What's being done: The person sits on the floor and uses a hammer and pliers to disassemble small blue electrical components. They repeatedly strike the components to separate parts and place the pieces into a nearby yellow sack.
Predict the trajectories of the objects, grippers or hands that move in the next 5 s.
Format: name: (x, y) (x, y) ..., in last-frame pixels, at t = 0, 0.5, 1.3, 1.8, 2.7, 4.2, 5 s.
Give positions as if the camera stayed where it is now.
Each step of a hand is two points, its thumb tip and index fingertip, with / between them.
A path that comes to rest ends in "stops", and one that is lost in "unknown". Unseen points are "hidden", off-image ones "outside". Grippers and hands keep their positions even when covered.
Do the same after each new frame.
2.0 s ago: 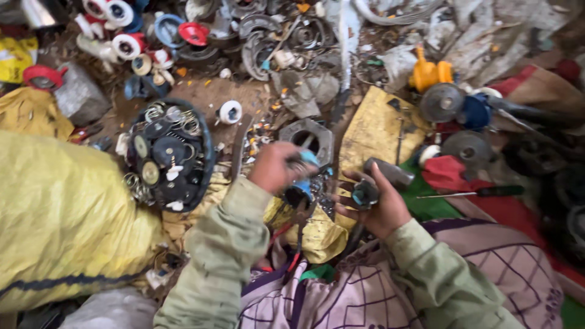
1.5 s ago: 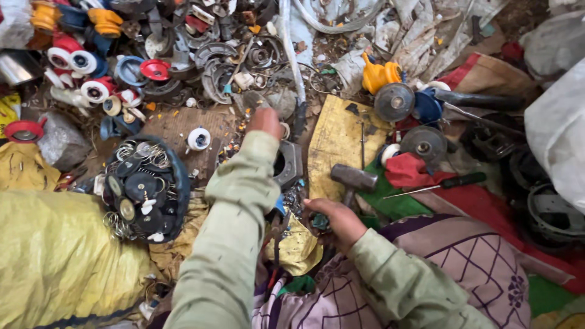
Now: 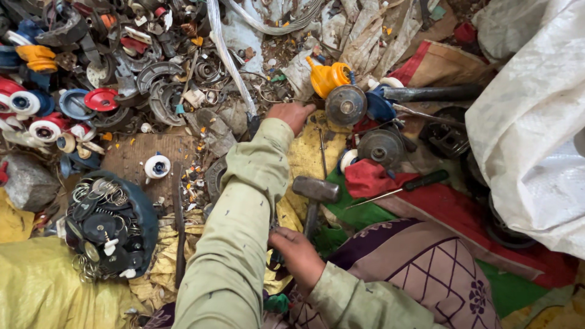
handful of dark and teal metal fragments: (275, 259) (275, 256) (296, 225) (294, 225) (302, 208) outside hidden
coiled metal spring: hidden hidden (280, 124) (243, 171) (228, 229) outside outside
left hand: (298, 117)/(311, 108) (299, 118)/(308, 114) (293, 128)/(290, 120) (262, 169)/(264, 161) (232, 210)/(241, 220) outside outside/(312, 326)
right hand: (272, 236)/(261, 240) (270, 236)/(259, 237) (301, 201)/(286, 211) (305, 199)/(282, 206) (315, 181)/(288, 190) outside unknown

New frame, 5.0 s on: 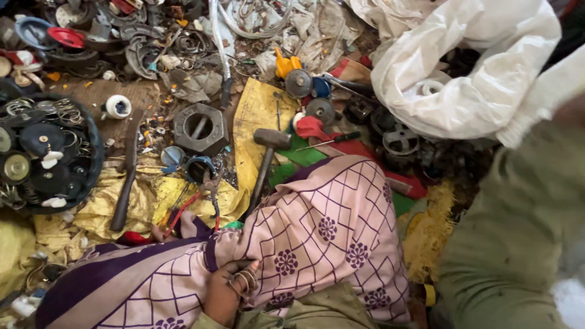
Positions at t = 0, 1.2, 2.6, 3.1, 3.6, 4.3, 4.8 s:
coiled metal spring: (244, 281) (275, 290) (283, 279) (278, 258) (277, 260) (258, 273) (254, 270)
left hand: (254, 267)/(257, 267) (280, 279)/(281, 275) (284, 275)/(286, 274) (286, 264)/(286, 257) (285, 265)/(285, 261) (268, 267)/(270, 265) (260, 272)/(264, 260)
right hand: outside (304, 190)/(304, 188) (278, 174)/(282, 171) (251, 165)/(253, 160) (255, 164)/(256, 157) (281, 147)/(276, 142) (449, 66)/(455, 59)

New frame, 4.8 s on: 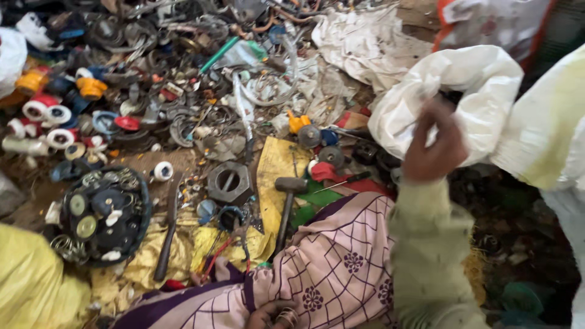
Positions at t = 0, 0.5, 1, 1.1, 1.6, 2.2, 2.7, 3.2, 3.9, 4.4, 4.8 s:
red-handled pliers: (232, 245) (232, 245) (232, 245) (232, 245) (232, 245) (232, 245) (232, 245) (232, 245) (240, 239) (233, 239) (226, 232)
blue cylindrical component housing: (230, 218) (230, 218) (230, 218) (230, 218) (230, 218) (230, 218) (230, 218) (230, 218) (230, 218) (230, 218) (235, 198)
coiled metal spring: (284, 319) (275, 310) (127, 320) outside (63, 287) (61, 251) (73, 226) (71, 237) (69, 242) stops
left hand: (290, 319)/(294, 306) outside/(273, 290) (128, 321)/(115, 312) outside/(73, 325) (37, 290)/(51, 272) (39, 251)/(27, 247) (48, 231)/(61, 221) (55, 234)/(56, 230) (258, 262)/(224, 245) (252, 264)/(218, 250) (228, 257)/(216, 244)
right hand: (424, 109)/(426, 103) (275, 222)/(274, 215) (297, 224)/(299, 214) (296, 224)/(296, 215) (298, 227)/(297, 219) (300, 229)/(301, 222) (301, 228)/(305, 227) (301, 232)/(303, 228) (287, 232)/(291, 227) (280, 233)/(284, 228) (285, 196)/(282, 197)

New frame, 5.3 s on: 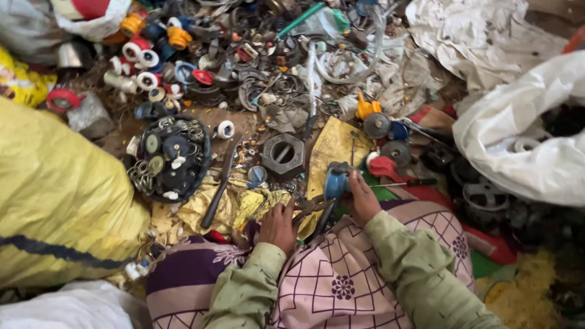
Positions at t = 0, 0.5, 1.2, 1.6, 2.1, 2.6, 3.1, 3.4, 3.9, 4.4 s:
short steel sledge hammer: (340, 171) (343, 183) (346, 179) (343, 159) (297, 166) (365, 126) (327, 144) (410, 126) (331, 142) (298, 167)
red-handled pliers: (304, 207) (269, 197) (271, 200) (271, 200) (271, 201) (272, 201) (275, 201) (275, 202) (277, 201) (282, 201)
blue cylindrical component housing: (336, 184) (294, 172) (291, 176) (293, 177) (291, 183) (293, 181) (295, 182) stops
left hand: (292, 220)/(293, 197) (268, 208)/(257, 207) (263, 208)/(260, 208) (261, 204)/(260, 206) (259, 205)/(257, 205) (260, 206)/(260, 209) (262, 204)/(264, 206) (265, 205)/(264, 209) (266, 206)/(267, 210) (270, 208)/(273, 213)
right hand: (355, 173)/(342, 168) (330, 189)/(339, 198) (333, 181)/(333, 185) (339, 184)/(340, 173) (305, 186)/(318, 183) (349, 158)/(347, 170) (332, 165)/(334, 173) (360, 163)/(353, 161) (336, 165)/(341, 173) (306, 185)/(323, 183)

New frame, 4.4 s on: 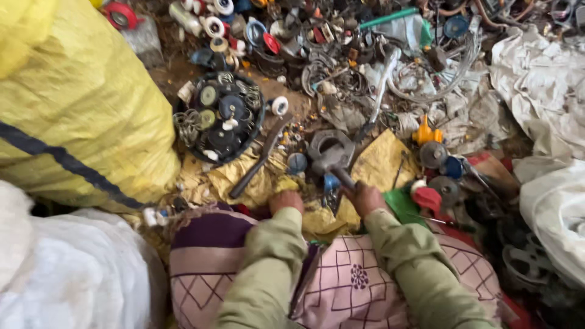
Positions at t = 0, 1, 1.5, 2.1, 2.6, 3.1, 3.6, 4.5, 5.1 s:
short steel sledge hammer: (336, 167) (388, 197) (384, 193) (383, 194) (373, 202) (373, 212) (368, 208) (373, 204) (388, 207)
red-handled pliers: (309, 195) (268, 152) (172, 104) (125, 87) (297, 215) (289, 193) stops
blue cylindrical component housing: (331, 183) (287, 116) (156, 44) outside hidden hidden hidden hidden hidden
left hand: (293, 197)/(293, 202) (284, 162)/(275, 170) (191, 105)/(193, 127) (127, 69)/(146, 83) (287, 228)/(288, 219) (268, 232)/(248, 223) (302, 216)/(297, 193) (316, 233)/(307, 226) (290, 143)/(295, 150)
right hand: (340, 188)/(356, 191) (367, 205)/(366, 205) (357, 207)/(372, 208) (357, 205)/(373, 206) (368, 195)/(382, 194) (370, 187)/(379, 185) (356, 189)/(363, 186) (368, 196)/(371, 192) (336, 214)/(338, 209)

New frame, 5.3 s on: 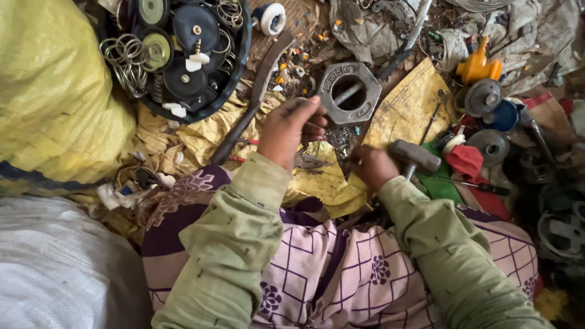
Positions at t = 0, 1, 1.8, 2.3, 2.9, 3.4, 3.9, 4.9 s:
left hand: (313, 101)/(319, 112) (337, 123)/(330, 132) (326, 123)/(336, 145) (317, 126)/(327, 122) (334, 128)/(339, 126) (336, 126)/(341, 127) (338, 123)/(342, 127) (335, 123)/(336, 141)
right hand: (348, 163)/(352, 156) (346, 163)/(347, 160) (377, 163)/(374, 149) (425, 135)/(421, 129) (362, 144)/(361, 139) (354, 164)/(351, 165) (347, 163)/(349, 158) (352, 163)/(354, 159)

